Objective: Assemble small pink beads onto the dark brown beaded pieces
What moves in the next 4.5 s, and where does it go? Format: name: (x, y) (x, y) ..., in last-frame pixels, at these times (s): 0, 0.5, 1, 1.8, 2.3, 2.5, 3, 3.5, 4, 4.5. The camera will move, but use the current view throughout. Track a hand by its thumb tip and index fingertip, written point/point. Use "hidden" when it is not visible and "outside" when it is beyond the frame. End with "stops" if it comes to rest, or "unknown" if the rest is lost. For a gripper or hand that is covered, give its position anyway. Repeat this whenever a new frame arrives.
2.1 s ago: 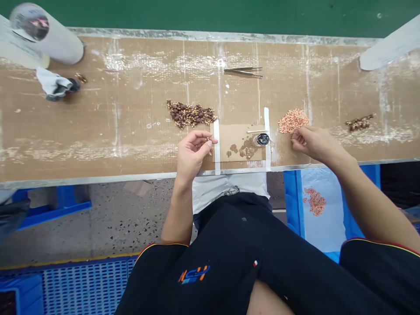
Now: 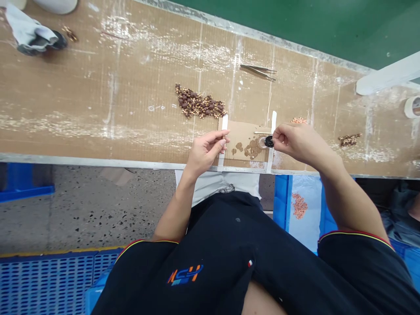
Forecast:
dark brown beaded piece: (224, 138) (231, 148) (248, 157) (251, 165) (253, 169) (256, 167) (253, 164) (252, 164) (251, 166) (248, 162)
small pink bead: (272, 139) (262, 150) (249, 157) hidden hidden hidden hidden hidden hidden hidden
left hand: (227, 142)/(230, 134) (234, 151)/(234, 143) (252, 163)/(249, 154) (255, 169)/(258, 161) (255, 171)/(253, 164) (259, 171)/(251, 164) (254, 165)/(252, 160) (255, 166)/(247, 160) (255, 168)/(243, 163) (251, 164)/(241, 162)
right hand: (277, 141)/(279, 144) (263, 152)/(265, 158) (251, 158)/(253, 167) (254, 165)/(258, 174) (259, 174)/(255, 173) (264, 173)/(253, 173) (262, 170)/(253, 170) (254, 168)/(255, 173) (250, 171)/(256, 176) (246, 165)/(252, 172)

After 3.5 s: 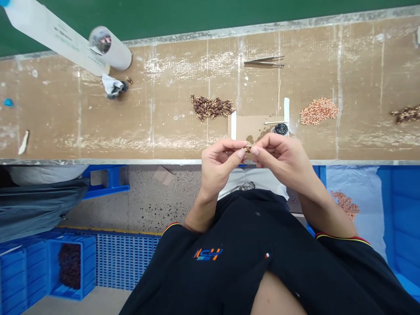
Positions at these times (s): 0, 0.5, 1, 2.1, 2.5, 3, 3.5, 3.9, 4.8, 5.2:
dark brown beaded piece: hidden hidden hidden hidden (195, 115) (220, 125) (221, 132) (218, 133) (226, 137) (234, 135)
small pink bead: hidden hidden hidden hidden hidden hidden hidden hidden (336, 122) (294, 125)
left hand: (249, 151)/(245, 147) (251, 152)/(245, 151) (251, 150)/(245, 151) (205, 114)/(205, 112) (191, 112)/(193, 113) (219, 126)/(218, 127) (221, 133)/(219, 133) (217, 135)/(219, 132) (222, 139)/(227, 136) (238, 138)/(238, 132)
right hand: (242, 150)/(256, 159) (239, 153)/(256, 162) (241, 151)/(257, 160) (358, 121)/(354, 123) (327, 121)/(330, 123) (332, 130)/(330, 128) (326, 129)/(335, 130) (334, 131)/(336, 130) (335, 128)/(338, 130) (296, 127)/(300, 130)

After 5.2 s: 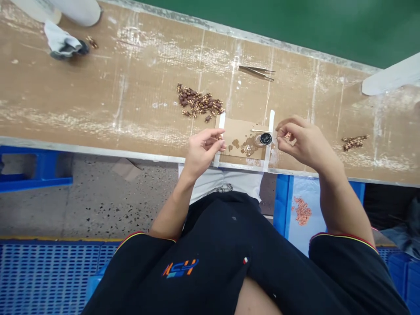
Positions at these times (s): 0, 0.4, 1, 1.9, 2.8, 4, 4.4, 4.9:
dark brown beaded piece: (221, 137) (229, 141) (224, 139) (226, 144) (234, 152) (236, 160) (239, 155) (241, 153)
small pink bead: (277, 137) (270, 136) (269, 136) (268, 138) (237, 153) hidden hidden hidden
left hand: (225, 141)/(226, 135) (232, 144)/(234, 136) (228, 141)/(230, 133) (228, 146)/(229, 140) (237, 155)/(238, 150) (239, 163)/(240, 157) (240, 157)/(240, 150) (240, 156)/(241, 152)
right hand: (279, 139)/(281, 143) (271, 138)/(272, 140) (271, 137)/(271, 141) (270, 139)/(272, 145) (239, 156)/(240, 163) (232, 163)/(242, 164) (237, 156)/(242, 157) (240, 152)/(247, 157)

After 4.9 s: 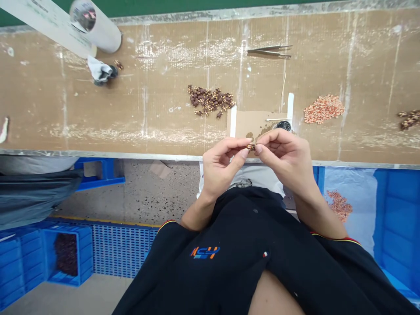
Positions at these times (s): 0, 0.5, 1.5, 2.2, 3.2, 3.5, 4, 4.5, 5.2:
dark brown beaded piece: (251, 147) (248, 149) (324, 126) hidden hidden hidden hidden hidden hidden
dark brown beaded piece: hidden hidden hidden hidden (214, 127) (228, 126) (227, 127) stops
left hand: (251, 150)/(252, 145) (250, 151)/(246, 149) (215, 121)/(217, 118) (213, 124)/(219, 118) (217, 128)/(213, 124) (229, 126)/(225, 124) stops
right hand: (249, 146)/(259, 150) (248, 149)/(256, 154) (324, 126)/(328, 128) (344, 124)/(348, 123) (328, 122)/(333, 125) (330, 126)/(330, 126) (325, 125)/(327, 128) (324, 126)/(325, 129) (325, 128)/(329, 131)

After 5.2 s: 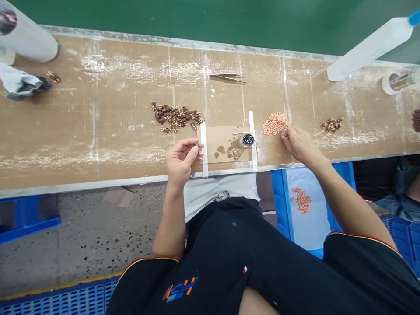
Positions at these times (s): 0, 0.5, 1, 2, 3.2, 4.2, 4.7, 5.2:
dark brown beaded piece: (198, 145) (198, 145) (198, 145) (198, 145) (200, 148) (218, 160) (223, 160) (223, 163)
small pink bead: hidden hidden (283, 140) (260, 135) (251, 138) (223, 161) (225, 160) hidden
left hand: (200, 147)/(197, 143) (200, 146)/(197, 143) (200, 146)/(197, 143) (199, 147)/(198, 142) (202, 150)/(202, 143) (217, 167)/(217, 157) (222, 166)/(224, 157) (225, 169)/(227, 159)
right hand: (281, 139)/(283, 141) (283, 140)/(289, 140) (284, 142)/(287, 143) (269, 137)/(269, 140) (259, 137)/(259, 139) (222, 164)/(226, 169) (226, 163)/(228, 168) (226, 167)/(227, 172)

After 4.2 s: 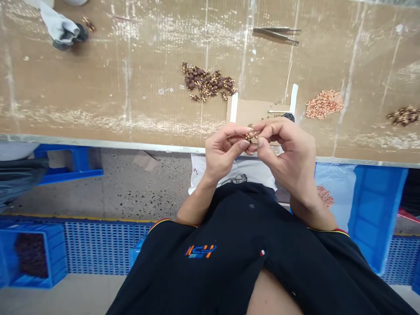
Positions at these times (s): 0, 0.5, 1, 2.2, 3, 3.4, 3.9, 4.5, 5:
dark brown beaded piece: (250, 136) (258, 137) (257, 140) (256, 146) (253, 142) (254, 143) (259, 150) (265, 175) (273, 208)
left hand: (250, 143)/(248, 133) (258, 142)/(259, 133) (259, 147)/(261, 137) (256, 146)/(252, 142) (259, 144)/(248, 141) (258, 145)/(248, 142) (266, 153)/(248, 150) (295, 196)/(258, 192) (264, 193)/(249, 197)
right hand: (255, 142)/(259, 148) (260, 140)/(263, 147) (259, 145)/(260, 152) (252, 144)/(262, 155) (257, 143)/(260, 154) (259, 145)/(260, 154) (258, 154)/(265, 161) (262, 197)/(277, 199) (289, 234)/(278, 207)

